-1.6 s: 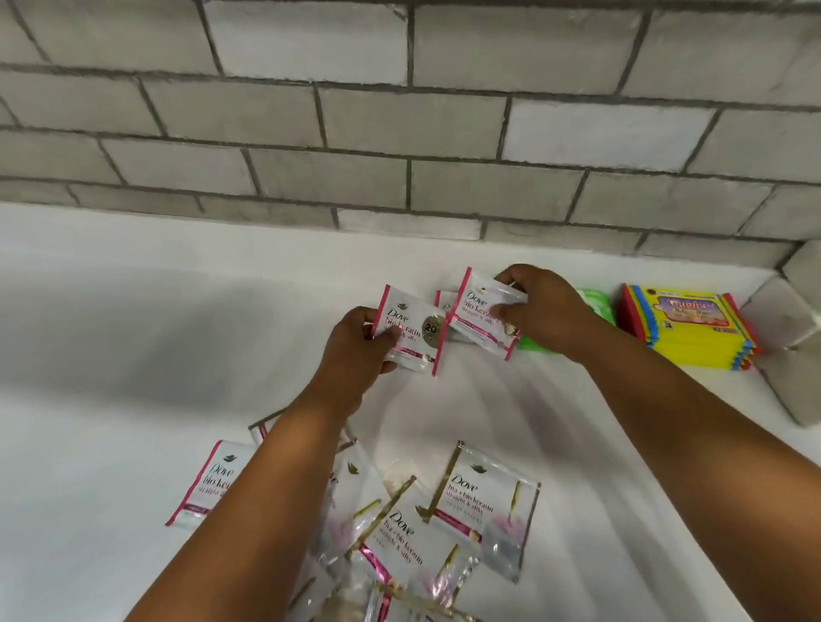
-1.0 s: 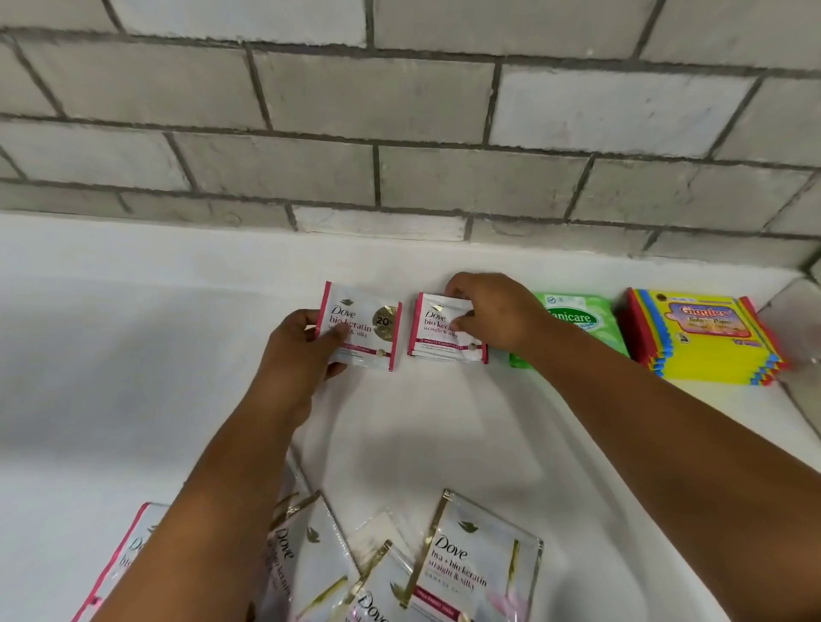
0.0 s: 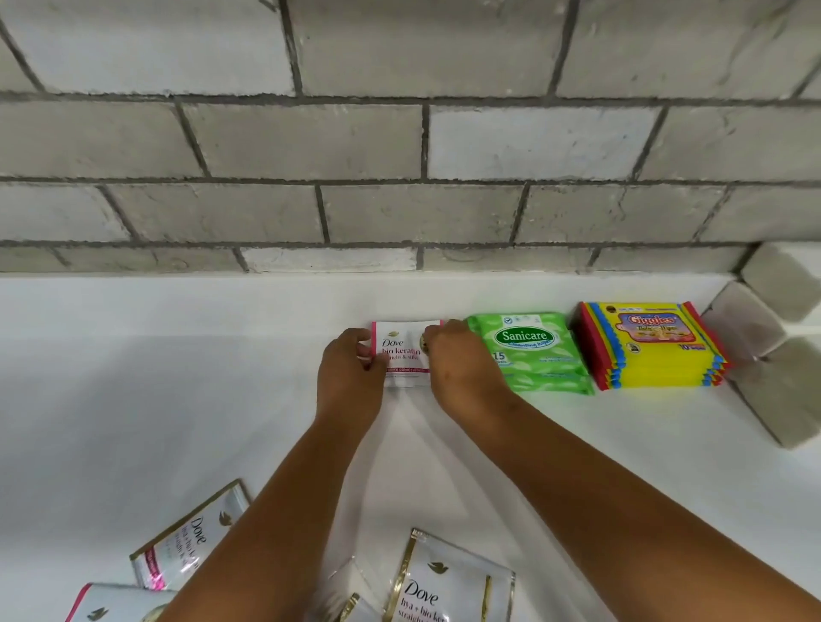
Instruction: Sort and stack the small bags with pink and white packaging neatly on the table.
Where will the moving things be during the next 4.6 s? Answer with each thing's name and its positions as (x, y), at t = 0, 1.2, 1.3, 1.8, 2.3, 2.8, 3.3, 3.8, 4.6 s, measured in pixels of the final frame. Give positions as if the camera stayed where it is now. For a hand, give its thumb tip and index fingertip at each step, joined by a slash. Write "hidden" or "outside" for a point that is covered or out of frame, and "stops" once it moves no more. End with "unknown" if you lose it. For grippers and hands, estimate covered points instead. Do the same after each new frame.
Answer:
pink-edged Dove sachet: (118, 605) (118, 605) (118, 605) outside outside (281, 531) (337, 554) (429, 442) (405, 345)
gold-edged Dove sachet: (192, 539) (192, 539) (192, 539) (192, 539) (192, 539) (192, 539) (225, 533) (253, 444) (317, 363)
left hand: (380, 353)/(372, 336) (122, 562)/(132, 540) (65, 598)/(82, 576) outside outside (126, 538)/(139, 524) (220, 556)/(186, 509) (248, 447)/(263, 424) (304, 362)/(282, 335)
right hand: (444, 354)/(430, 344) (245, 591)/(261, 517) outside/(223, 545) outside/(177, 586) outside (297, 521)/(300, 508) (362, 549)/(357, 547) (427, 440)/(424, 422) (411, 336)/(436, 305)

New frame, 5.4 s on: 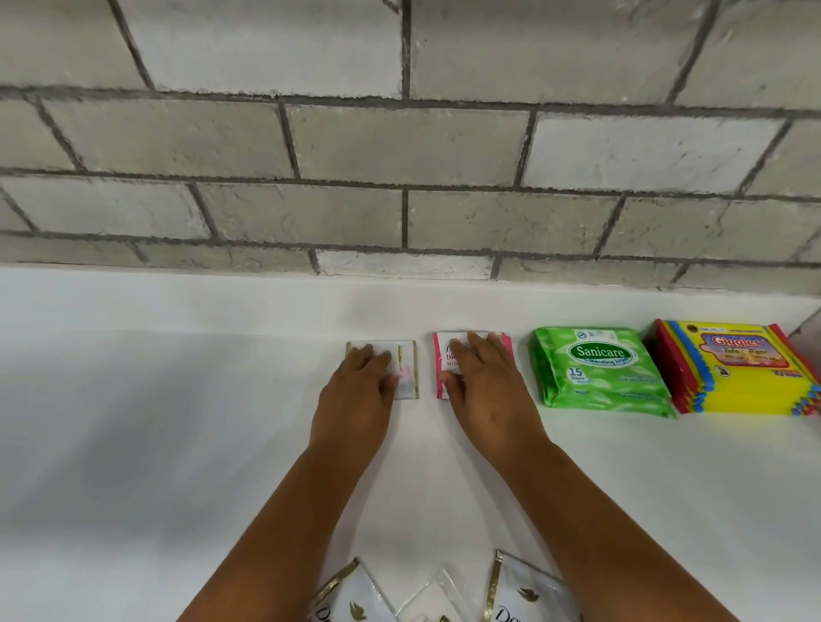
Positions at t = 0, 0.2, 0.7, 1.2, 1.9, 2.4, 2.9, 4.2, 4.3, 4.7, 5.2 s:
gold-edged Dove sachet: (350, 600) (350, 600) (350, 600) (350, 600) (357, 609) (332, 513) (284, 412) (379, 350) stops
gold-edged Dove sachet: (531, 594) (531, 594) (531, 594) (531, 594) (534, 604) (481, 493) (387, 363) hidden hidden hidden hidden
left hand: (390, 370)/(384, 346) (389, 369)/(387, 347) (413, 402)/(401, 374) (338, 554)/(332, 531) outside/(335, 589) (304, 524)/(298, 514) (263, 420)/(254, 405) (345, 358)/(337, 336) (347, 364)/(340, 338) (346, 368)/(344, 350) (375, 514)/(376, 496)
right hand: (450, 370)/(456, 340) (450, 368)/(456, 339) (468, 415)/(477, 371) outside/(540, 550) outside (482, 542)/(484, 486) (377, 368)/(392, 340) (387, 351)/(408, 318) (398, 354)/(404, 328) (399, 360)/(405, 349) (423, 553)/(435, 514)

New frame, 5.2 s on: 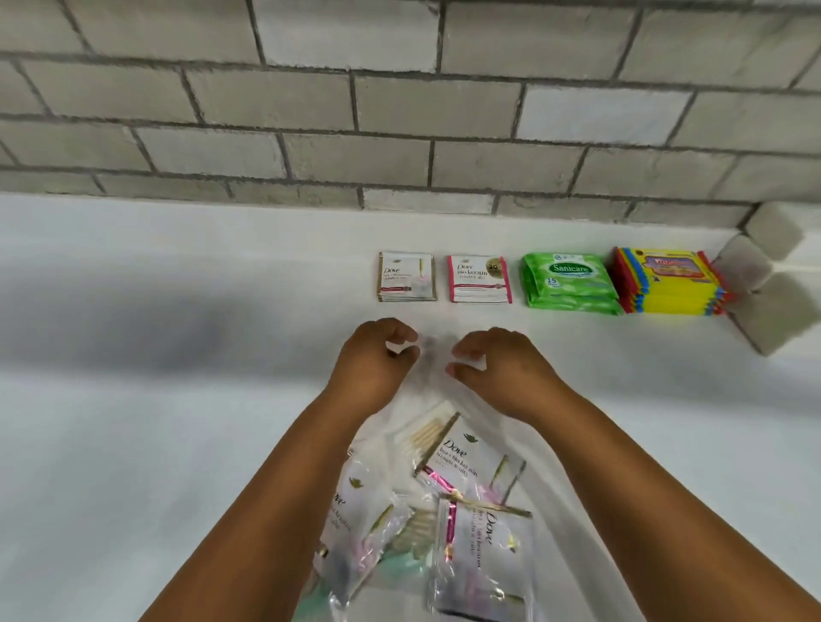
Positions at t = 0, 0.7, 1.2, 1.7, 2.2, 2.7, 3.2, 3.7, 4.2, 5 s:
gold-edged Dove sachet: (470, 464) (482, 444) (567, 461) (591, 455) (554, 394) (471, 342) (422, 282) (406, 277) (407, 278) hidden
gold-edged Dove sachet: (484, 559) (484, 559) (501, 555) (523, 553) (465, 412) (358, 319) (329, 282) (322, 285) (357, 277) (406, 277)
left hand: (416, 344)/(415, 337) (458, 467)/(453, 454) (512, 563)/(483, 483) (548, 541)/(492, 514) (462, 427)/(448, 412) (344, 328)/(336, 318) (318, 286)/(311, 282) (313, 287)/(305, 282) (348, 275)/(339, 270) (384, 272)/(378, 257)
right hand: (446, 366)/(452, 353) (499, 472)/(524, 449) (597, 497)/(598, 468) (635, 473)/(610, 457) (564, 422)/(560, 393) (462, 353)/(466, 338) (415, 285)/(422, 273) (402, 273)/(425, 253) (408, 258)/(422, 264) (426, 267)/(427, 273)

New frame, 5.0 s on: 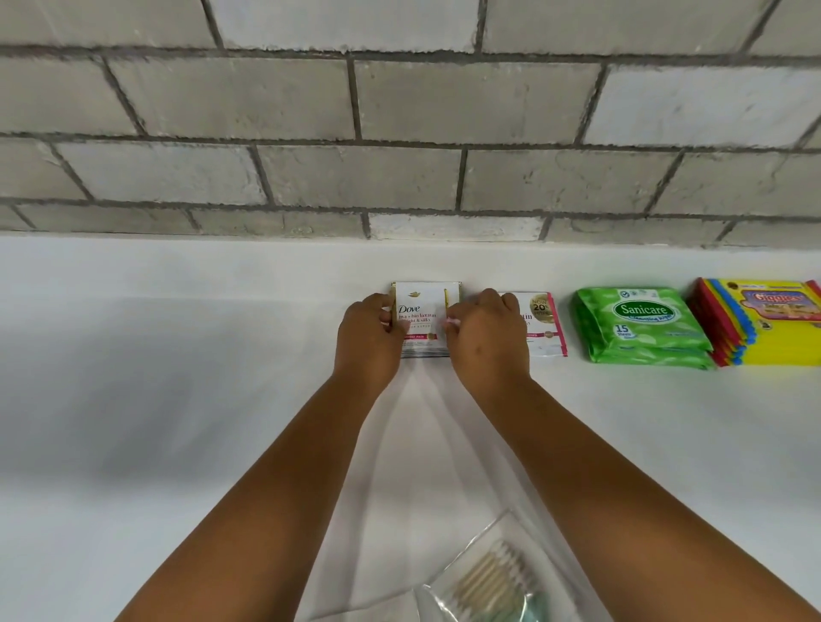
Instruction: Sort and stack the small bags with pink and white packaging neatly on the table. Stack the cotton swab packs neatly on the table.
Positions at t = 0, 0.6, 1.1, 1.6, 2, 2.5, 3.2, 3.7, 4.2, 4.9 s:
gold-edged Dove sachet: outside outside outside outside (389, 573) (431, 345) (425, 315) stops
left hand: (398, 319)/(390, 297) (397, 419)/(390, 415) outside outside (366, 610)/(346, 579) (403, 377)/(389, 331) (403, 335)/(395, 308) (393, 393)/(386, 370) outside/(330, 590) outside
right hand: (455, 314)/(455, 318) (424, 436)/(431, 418) outside outside (424, 602)/(446, 559) (452, 357)/(473, 332) (453, 318)/(455, 314) (436, 393)/(443, 361) outside/(382, 575) outside/(368, 591)

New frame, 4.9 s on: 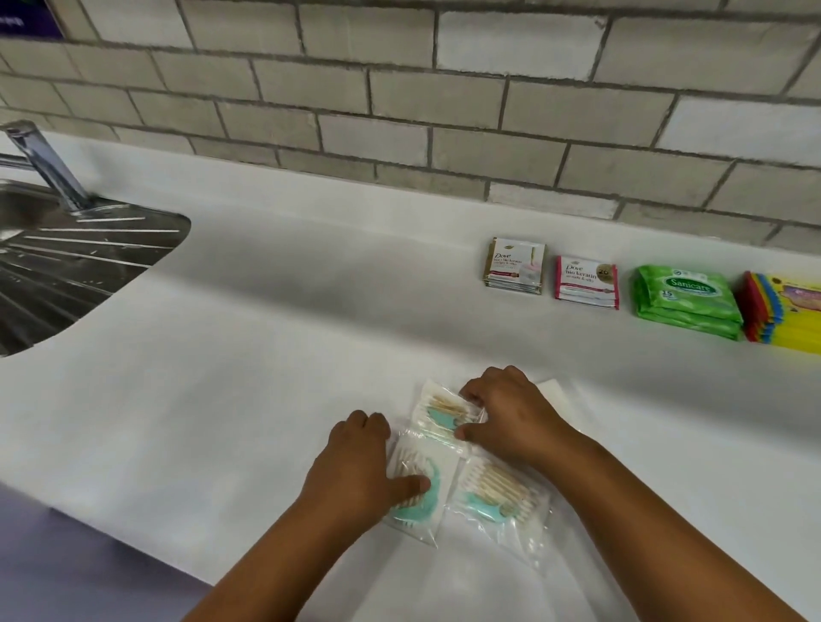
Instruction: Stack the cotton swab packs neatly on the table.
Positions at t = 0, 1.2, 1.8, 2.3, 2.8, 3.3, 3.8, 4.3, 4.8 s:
clear cotton swab pack: (417, 485) (436, 304) (455, 271) (460, 245) hidden hidden hidden hidden hidden
clear cotton swab pack: (446, 413) (499, 293) (515, 284) (488, 282) (459, 264) stops
clear cotton swab pack: (500, 501) (500, 501) (500, 501) (500, 501) (500, 501) (500, 501) (500, 501) (500, 501) (499, 478)
clear cotton swab pack: (558, 400) (558, 400) (558, 400) (558, 400) (558, 400) (558, 400) (558, 400) (556, 417) (586, 432)
left hand: (437, 478)/(395, 433) (427, 296)/(422, 277) (445, 264)/(439, 251) (472, 275)/(477, 268) (443, 258)/(437, 257) (444, 257)/(428, 250) (475, 349)/(464, 338) (501, 442)/(486, 415) (516, 499)/(503, 446)
right hand: (450, 423)/(455, 387) (498, 298)/(515, 277) (522, 282)/(536, 265) (489, 270)/(501, 236) (486, 274)/(504, 245) (503, 296)/(523, 266) (564, 391)/(592, 381) (566, 430)/(589, 416) (602, 448)/(619, 437)

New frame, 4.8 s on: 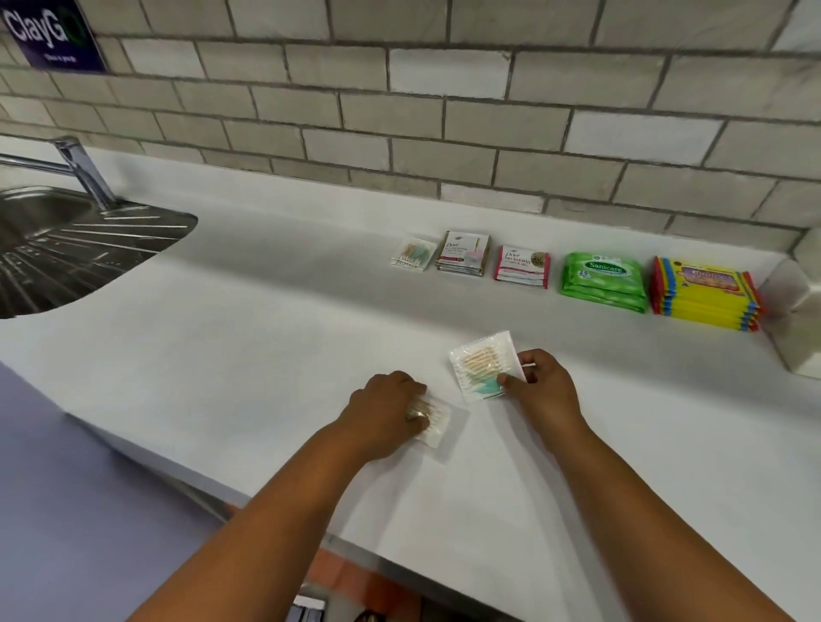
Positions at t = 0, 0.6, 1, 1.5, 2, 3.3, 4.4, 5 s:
clear cotton swab pack: (430, 418) (401, 375) (382, 310) (416, 254) (420, 263) hidden hidden hidden
clear cotton swab pack: (486, 367) (495, 341) (446, 306) (460, 306) (447, 276) (417, 250) (381, 245) (369, 242)
left hand: (426, 416)/(423, 380) (397, 360)/(387, 361) (365, 304)/(366, 298) (405, 245)/(399, 240) (413, 247)/(399, 236) (408, 255)/(401, 234) (368, 254)/(365, 233) (358, 247)/(351, 231)
right hand: (499, 379)/(510, 369) (503, 337)/(504, 330) (443, 297)/(444, 291) (453, 294)/(455, 288) (442, 263)/(447, 256) (416, 255)/(425, 249) (375, 248)/(385, 243) (371, 244)/(383, 235)

